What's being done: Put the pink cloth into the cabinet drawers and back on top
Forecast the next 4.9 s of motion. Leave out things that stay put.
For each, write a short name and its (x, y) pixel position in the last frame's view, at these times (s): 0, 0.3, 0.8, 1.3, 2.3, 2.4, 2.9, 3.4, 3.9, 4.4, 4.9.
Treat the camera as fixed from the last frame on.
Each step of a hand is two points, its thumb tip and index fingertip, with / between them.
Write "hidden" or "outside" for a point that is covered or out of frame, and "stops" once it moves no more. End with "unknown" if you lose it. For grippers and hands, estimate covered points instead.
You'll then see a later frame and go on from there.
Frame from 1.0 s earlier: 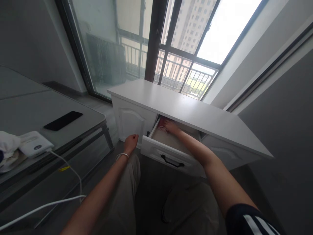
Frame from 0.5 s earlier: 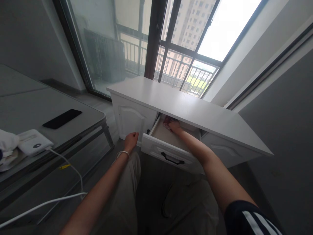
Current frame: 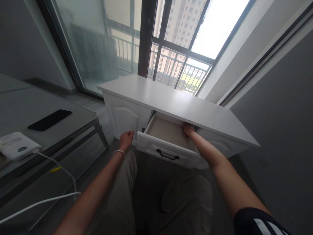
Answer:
pink cloth: (185, 131) (185, 130) (188, 146) (186, 146) (214, 154) (214, 154) (211, 156) (209, 155) (207, 155) stops
white drawer with black handle: (168, 151) (168, 151) (168, 151) (168, 151) (168, 151) (168, 151) (168, 151) (168, 151) (170, 136) (172, 126) (173, 127)
white drawer with black handle: hidden hidden hidden hidden hidden hidden hidden hidden (167, 150) (167, 150) (171, 141)
left hand: (133, 132)/(134, 137) (132, 131)/(133, 137) (133, 132)/(133, 137) (131, 132)/(131, 138) (129, 131)/(129, 137) (128, 131)/(128, 137) (146, 152)/(146, 158) (169, 158)/(168, 157) (173, 140)/(171, 140) (175, 128)/(174, 130) (173, 135)/(172, 130)
right hand: (181, 133)/(184, 125) (184, 135)/(185, 127) (189, 150)/(191, 151) (188, 151)/(189, 152) (216, 158)/(219, 156) (216, 158)/(219, 156) (211, 157)/(214, 156) (210, 156)/(212, 156) stops

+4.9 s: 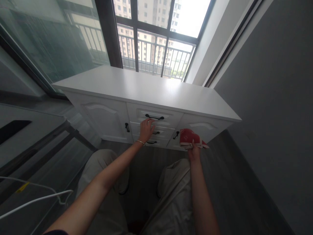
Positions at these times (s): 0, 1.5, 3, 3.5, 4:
pink cloth: (191, 138) (190, 138) (147, 127) (143, 137) (138, 149)
white drawer with black handle: (153, 132) (149, 148) (144, 155) stops
left hand: (155, 125)/(154, 121) (150, 161)/(151, 151) (118, 136)/(119, 138) (116, 136)/(118, 138) (119, 136)/(121, 137)
right hand: (192, 139)/(195, 138) (192, 138)/(194, 137) (145, 128)/(144, 126) unknown

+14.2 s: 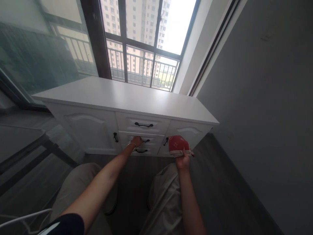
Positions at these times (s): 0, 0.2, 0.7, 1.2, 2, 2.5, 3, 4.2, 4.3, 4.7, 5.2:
pink cloth: (179, 146) (180, 146) (178, 145) (167, 97) (160, 107) stops
left hand: (146, 141)/(143, 141) (145, 140)/(142, 141) (97, 152)/(97, 148) (96, 165)/(99, 163) (85, 233)/(91, 209) unknown
right hand: (183, 147)/(184, 143) (184, 148)/(183, 144) (184, 147)/(183, 143) (164, 103)/(164, 97) (161, 158)/(161, 158) (169, 180)/(174, 169) (164, 213)/(172, 195) (169, 214)/(176, 197) (170, 215)/(177, 198) (171, 216)/(178, 199) (167, 212)/(175, 195)

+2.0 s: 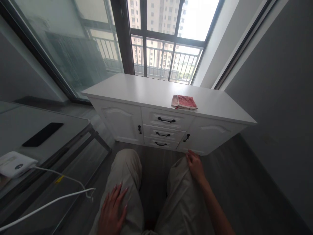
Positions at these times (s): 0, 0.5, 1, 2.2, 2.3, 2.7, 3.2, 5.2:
right hand: (185, 155)/(184, 154) (193, 178)/(198, 167) (188, 207)/(196, 192) (192, 209)/(200, 196) (193, 210)/(201, 196) (194, 211)/(202, 197) (190, 207)/(198, 193) unknown

